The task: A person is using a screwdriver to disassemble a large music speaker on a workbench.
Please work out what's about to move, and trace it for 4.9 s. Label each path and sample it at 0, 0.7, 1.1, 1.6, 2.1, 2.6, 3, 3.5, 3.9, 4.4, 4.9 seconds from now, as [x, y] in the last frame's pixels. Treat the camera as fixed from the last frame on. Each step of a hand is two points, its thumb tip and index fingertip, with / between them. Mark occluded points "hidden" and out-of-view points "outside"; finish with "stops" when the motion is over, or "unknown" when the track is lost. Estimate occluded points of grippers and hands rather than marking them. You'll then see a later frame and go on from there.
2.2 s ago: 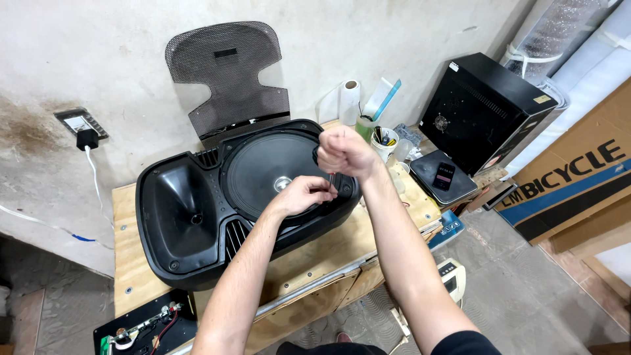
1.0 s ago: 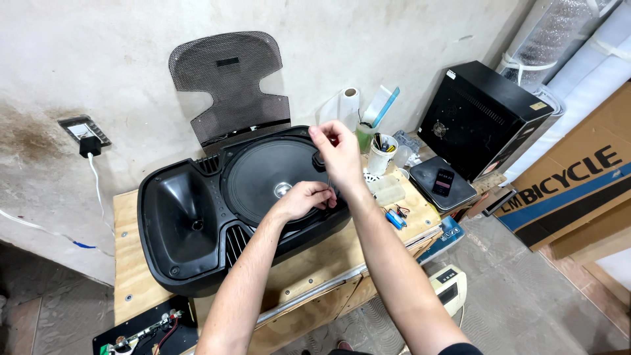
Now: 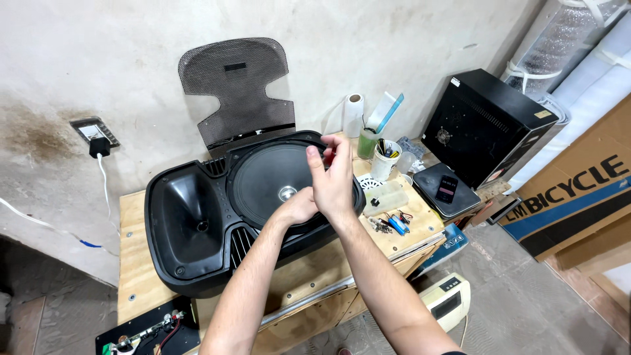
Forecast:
red-handled screwdriver: [327, 158] [325, 154] [334, 177] [326, 161] [334, 174] [336, 182] [333, 152] [332, 176] [331, 152] [336, 179] [335, 176]
right hand: [309, 146]/[324, 136] [304, 148]/[315, 137] [324, 135]/[310, 152] [305, 153]/[322, 137] [321, 135]/[315, 148] [322, 147]/[320, 164] [312, 142]/[319, 139] [324, 147]/[316, 150] [306, 147]/[329, 131] [336, 141]/[319, 154] [315, 156]/[345, 156]

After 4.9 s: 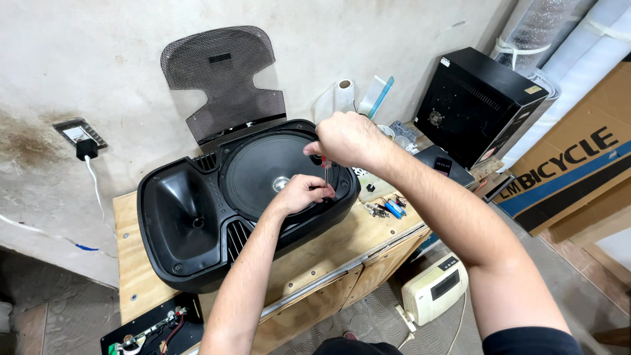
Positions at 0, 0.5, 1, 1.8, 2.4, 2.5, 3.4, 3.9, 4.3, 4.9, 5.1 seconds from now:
red-handled screwdriver: [324, 165] [325, 162] [323, 152] [322, 147] [330, 158] [328, 142] [327, 162] [323, 169] [325, 157] [323, 172] [325, 167]
right hand: [302, 145]/[333, 144] [325, 160]/[323, 160] [308, 116]/[311, 139] [305, 125]/[317, 124] [312, 116]/[309, 124] [303, 137]/[321, 125] [316, 116]/[304, 124] [316, 117]/[314, 133] [308, 122]/[310, 137] [301, 126]/[311, 141] [318, 127]/[326, 138]

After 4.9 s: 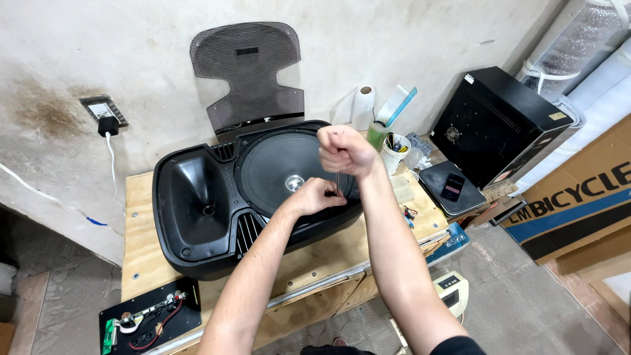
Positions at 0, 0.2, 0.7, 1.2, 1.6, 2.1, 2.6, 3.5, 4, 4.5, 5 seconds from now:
red-handled screwdriver: [338, 174] [341, 169] [338, 137] [342, 160] [334, 141] [344, 164] [344, 156] [340, 149] [282, 163] [284, 174] [288, 179]
left hand: [345, 200]/[344, 197] [345, 201]/[346, 195] [338, 200]/[341, 197] [346, 197]/[347, 195] [342, 198]/[344, 196] [348, 197]/[348, 197] [345, 199]/[344, 196] [323, 156]/[317, 139] [291, 164]/[281, 140] [292, 177]/[286, 158] [306, 147]/[305, 145]
right hand: [323, 125]/[330, 141] [340, 128]/[346, 140] [319, 128]/[340, 117] [349, 116]/[334, 136] [307, 133]/[334, 119] [359, 117]/[337, 134] [336, 118]/[343, 118] [351, 119]/[348, 107] [292, 184]/[288, 162] [287, 214]/[283, 212] [287, 215]/[285, 211]

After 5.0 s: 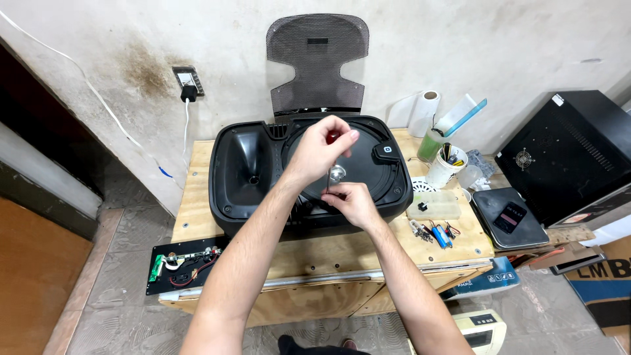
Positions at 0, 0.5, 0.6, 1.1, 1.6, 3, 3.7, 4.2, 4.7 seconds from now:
red-handled screwdriver: [329, 163] [328, 168] [331, 150] [328, 165] [330, 169] hidden hidden [328, 171] [319, 175]
left hand: [352, 134]/[351, 132] [353, 126]/[346, 145] [347, 123]/[347, 146] [356, 142]/[339, 154] [348, 122]/[343, 150] [327, 120]/[338, 152] [341, 131]/[338, 152] [331, 166]/[335, 144] [293, 144]/[303, 153]

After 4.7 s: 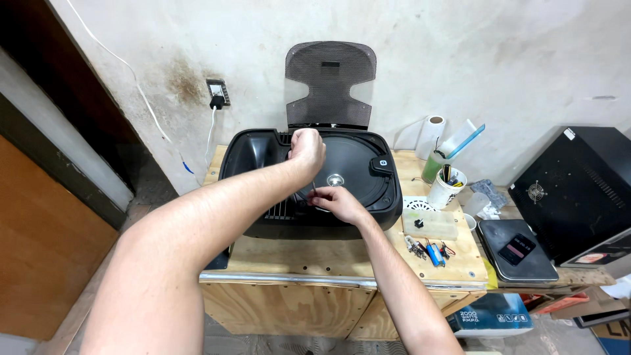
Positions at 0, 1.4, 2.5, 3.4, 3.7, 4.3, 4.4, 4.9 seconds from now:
red-handled screwdriver: [313, 179] [324, 178] hidden hidden [326, 180] [326, 175] stops
left hand: [291, 149]/[300, 158] [327, 162]/[336, 161] [301, 154]/[307, 162] [311, 156]/[309, 159] [331, 159]/[339, 155] [332, 152]/[332, 147] [332, 154]/[338, 148] [302, 156]/[302, 165]
right hand: [309, 203]/[304, 198] [315, 199]/[314, 201] [315, 201]/[313, 199] [315, 201]/[314, 196] [317, 198]/[317, 199] [316, 197]/[315, 197] stops

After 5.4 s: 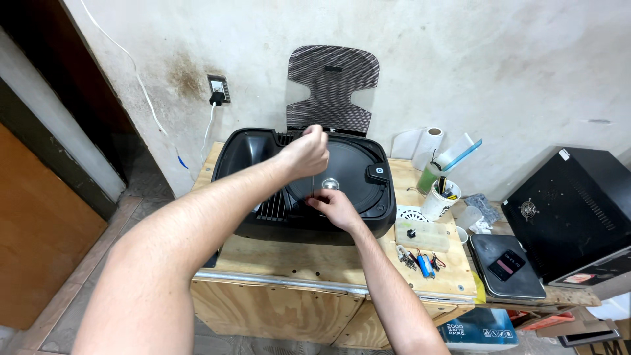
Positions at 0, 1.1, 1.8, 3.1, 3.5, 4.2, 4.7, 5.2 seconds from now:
red-handled screwdriver: [314, 178] hidden hidden [319, 164] [323, 167] [316, 168] [300, 160] [302, 154]
left hand: [327, 156]/[329, 151] [306, 162]/[301, 168] [311, 163]/[305, 168] [327, 147]/[328, 147] [355, 156]/[328, 149] [317, 159]/[321, 152] [305, 146]/[290, 143] [282, 152]/[282, 155]
right hand: [308, 199]/[306, 196] [307, 201]/[306, 197] [308, 201]/[306, 197] [309, 197]/[308, 196] [309, 199]/[309, 198] [312, 208]/[309, 200] [321, 204]/[316, 193] [341, 184]/[340, 176]

